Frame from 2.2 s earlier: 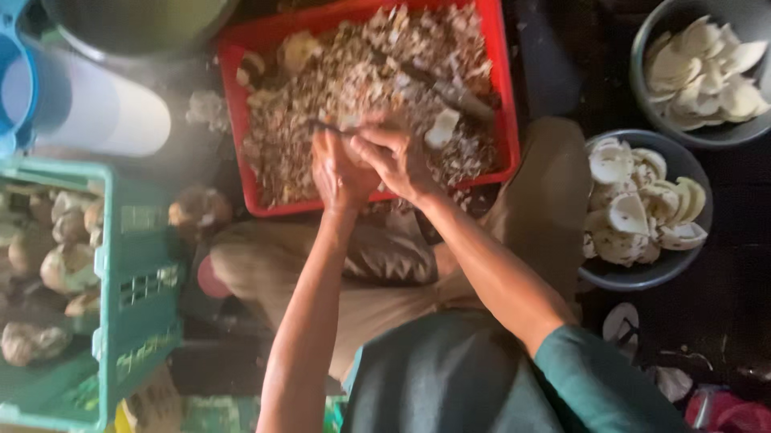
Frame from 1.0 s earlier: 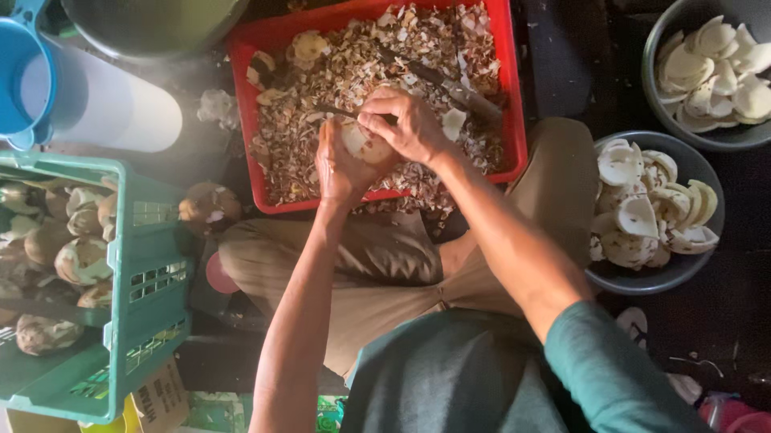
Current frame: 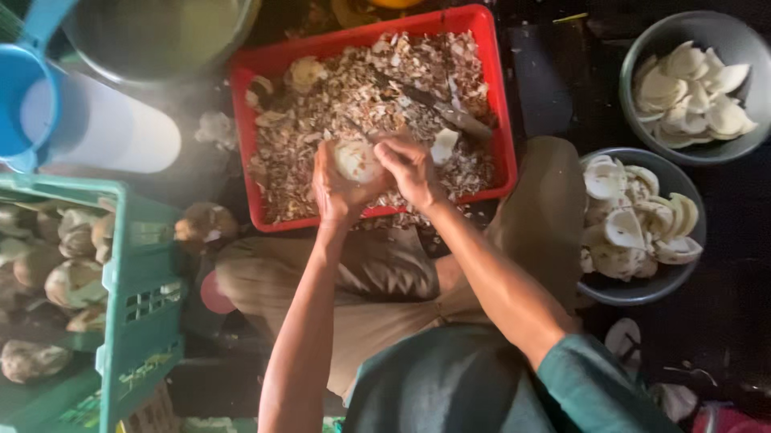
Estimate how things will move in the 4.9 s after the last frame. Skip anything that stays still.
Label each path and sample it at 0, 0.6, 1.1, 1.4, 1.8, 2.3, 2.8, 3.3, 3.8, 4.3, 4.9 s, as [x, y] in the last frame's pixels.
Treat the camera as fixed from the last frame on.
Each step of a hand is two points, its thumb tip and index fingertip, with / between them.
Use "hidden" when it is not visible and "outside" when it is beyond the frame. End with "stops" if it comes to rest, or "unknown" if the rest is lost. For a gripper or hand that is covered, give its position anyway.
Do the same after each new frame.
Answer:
small black peeling knife: [371, 138] [356, 148] [339, 159] [374, 131] [355, 146] [365, 138] [372, 143] [368, 142] [377, 147] [378, 145] [349, 135]
left hand: [392, 169]/[351, 144] [386, 167]/[346, 141] [371, 160]/[350, 144] [383, 194]/[358, 144] [383, 174]/[356, 148] [388, 183]/[360, 151] [393, 181]/[348, 143] [395, 180]/[337, 146] [388, 163]/[346, 145] [388, 187]/[350, 131] [378, 178]/[340, 134]
right hand: [382, 150]/[377, 142] [377, 153]/[374, 148] [353, 166]/[354, 159] [380, 134]/[376, 129] [354, 166]/[352, 161] [367, 152]/[361, 148] [371, 152]/[366, 150] [371, 150]/[367, 144] [381, 152]/[379, 146] [390, 156]/[381, 146] [344, 147]/[345, 147]

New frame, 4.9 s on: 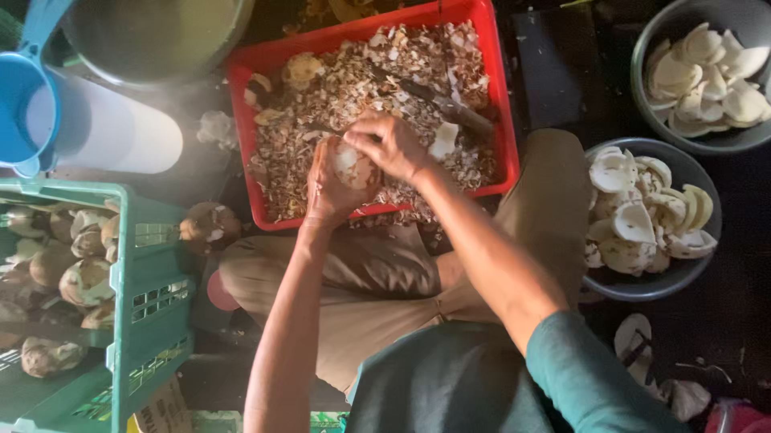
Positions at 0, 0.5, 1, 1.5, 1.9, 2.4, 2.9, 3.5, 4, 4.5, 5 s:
small black peeling knife: [346, 135] [358, 143] [364, 135] [327, 159] [344, 148] [364, 133] [341, 136] [357, 146] [371, 134] [362, 143] [338, 161]
left hand: [376, 177]/[337, 134] [379, 176]/[341, 141] [377, 172]/[344, 138] [385, 169]/[352, 135] [385, 172]/[349, 148] [388, 166]/[317, 129] [384, 173]/[347, 144] [387, 170]/[349, 140] [385, 162]/[320, 135] [384, 163]/[346, 131] [378, 162]/[339, 133]
right hand: [340, 147]/[342, 147] [354, 148]/[350, 144] [370, 143]/[366, 144] [347, 159]/[346, 156] [359, 153]/[356, 149] [372, 137]/[370, 134] [345, 150]/[348, 146] [368, 148]/[367, 145] [383, 146]/[377, 140] [372, 150]/[367, 142] [360, 157]/[359, 157]

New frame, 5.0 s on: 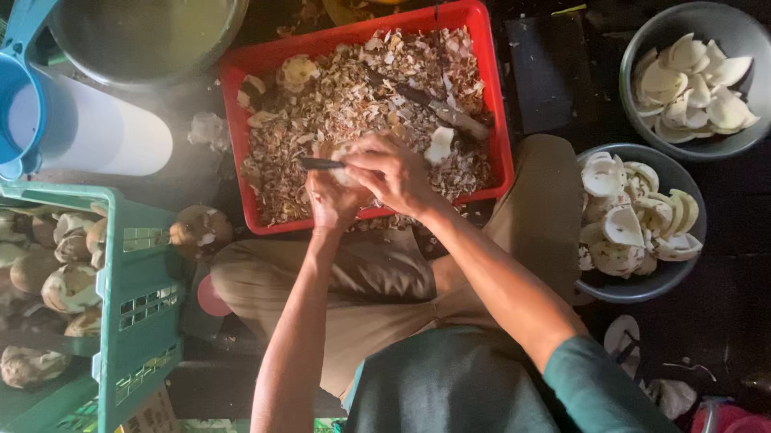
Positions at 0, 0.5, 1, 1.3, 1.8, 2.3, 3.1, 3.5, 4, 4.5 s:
white peeled coconut: [346, 172] [344, 167] [345, 163] [352, 176] [359, 167] [355, 164] [359, 160] [350, 162] [361, 167] [356, 164]
small black peeling knife: [337, 165] [330, 151] [365, 143] [383, 139] [368, 145] [377, 133] [364, 136] [351, 145] [398, 126] [398, 131]
left hand: [377, 166]/[338, 136] [376, 170]/[345, 147] [370, 173]/[344, 145] [369, 199]/[326, 125] [378, 170]/[343, 139] [383, 182]/[322, 130] [371, 158]/[338, 138] [380, 166]/[350, 146] [368, 192]/[354, 133] [386, 187]/[333, 137]
right hand: [360, 161]/[359, 161] [355, 154]/[348, 151] [365, 153]/[360, 149] [385, 145]/[380, 145] [366, 150]/[362, 142] [381, 142]/[376, 143] [359, 147]/[357, 143] [365, 144]/[365, 142] [400, 139]/[396, 136] [402, 141]/[396, 144]

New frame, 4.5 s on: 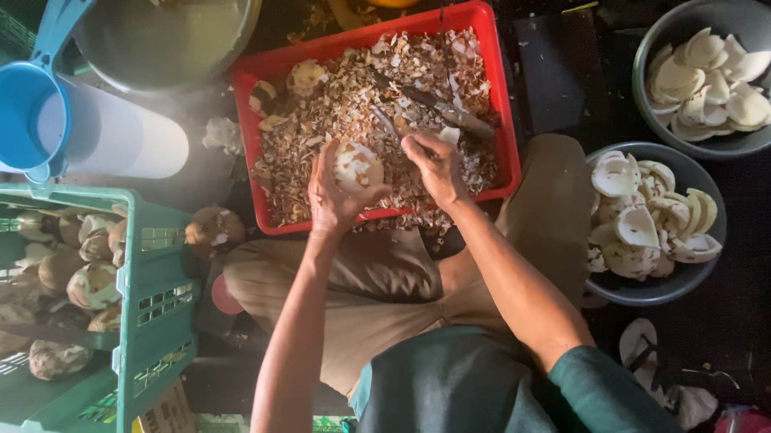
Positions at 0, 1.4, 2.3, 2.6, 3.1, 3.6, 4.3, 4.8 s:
white peeled coconut: [358, 168] [353, 171] [340, 153] [346, 149] [356, 166] [419, 171] [331, 53] [322, 22]
small black peeling knife: [399, 135] hidden [440, 167] stops
left hand: [388, 190]/[334, 141] [361, 191]/[342, 144] [341, 169]/[331, 134] [355, 150]/[337, 136] [326, 181]/[326, 148] [310, 214]/[321, 183] [359, 178]/[320, 156] [350, 170]/[307, 147]
right hand: [403, 145]/[397, 148] [402, 125]/[399, 129] [350, 176]/[345, 119] [351, 152]/[336, 113] [383, 155]/[356, 138] [422, 164]/[399, 148] [337, 45]/[334, 5] [343, 14]/outside

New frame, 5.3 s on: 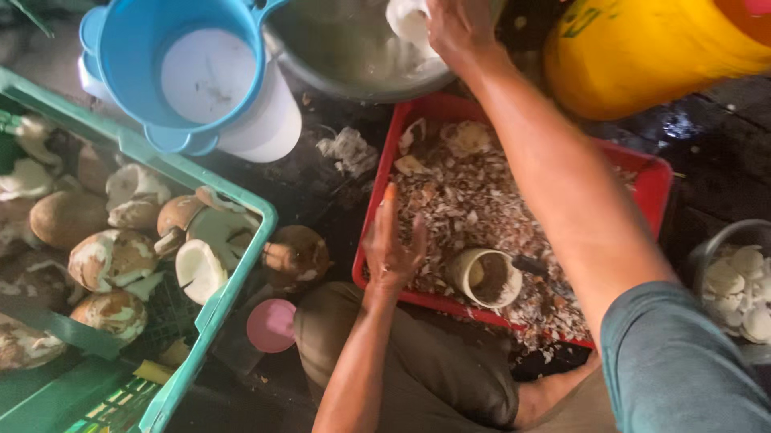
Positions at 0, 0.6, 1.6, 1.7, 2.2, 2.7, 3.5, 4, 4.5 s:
white peeled coconut: [412, 20] [612, 78] hidden hidden hidden hidden hidden hidden hidden
large wooden-handled knife: [537, 181] [537, 181] [537, 181] [537, 181] [537, 181] [537, 181] [537, 181] [537, 181] [489, 172]
brown-skinned coconut: hidden hidden hidden hidden hidden outside [379, 234] [395, 232] [391, 240]
left hand: [420, 216]/[392, 187] [216, 208]/[191, 195] [161, 205]/[143, 196] [161, 198]/[138, 186] [265, 204]/[225, 187] [272, 192]/[232, 172] [402, 267]/[343, 204] [419, 260]/[366, 207] [415, 268]/[362, 213]
right hand: [432, 11]/outside [627, 78]/[654, 62] [610, 161]/[638, 143] [549, 125]/[553, 107] unknown

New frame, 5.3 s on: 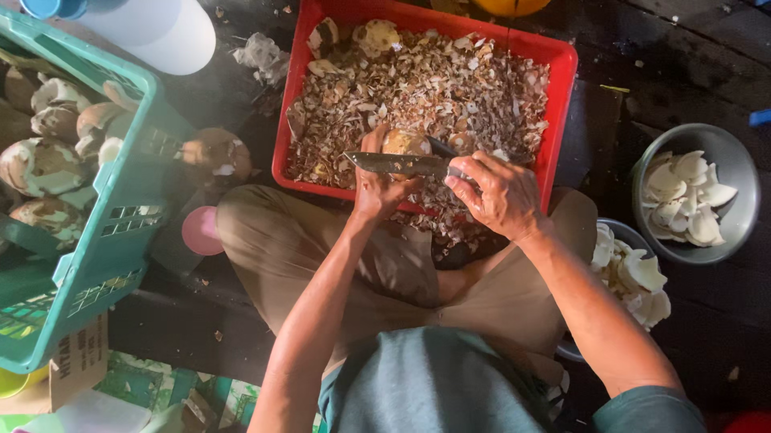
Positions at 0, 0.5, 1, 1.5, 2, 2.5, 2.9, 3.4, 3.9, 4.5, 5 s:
large wooden-handled knife: [428, 166] [428, 161] [456, 152] [486, 140] [442, 161] [469, 153] [441, 174] [458, 160] [461, 162] [465, 164] [482, 169]
brown-skinned coconut: [405, 149] [406, 150] [406, 159] [402, 157] [403, 155] [405, 169] [407, 156] [405, 160] [403, 160] [400, 161] [395, 160]
left hand: [420, 178]/[385, 125] [420, 175]/[389, 126] [426, 183]/[372, 124] [420, 175]/[391, 118] [425, 171]/[396, 125] [429, 188]/[384, 128] [428, 181]/[394, 128] [425, 177]/[397, 135] [416, 185]/[391, 121] [417, 189]/[384, 127] [410, 195]/[382, 130]
right hand: [447, 179]/[454, 168] [449, 174]/[457, 162] [480, 168]/[482, 166] [485, 155]/[490, 147] [454, 173]/[461, 164] [474, 161]/[480, 161] [446, 194]/[454, 185] [458, 179]/[464, 172] [477, 165]/[475, 176] [459, 179]/[464, 175] [466, 186]/[469, 186]

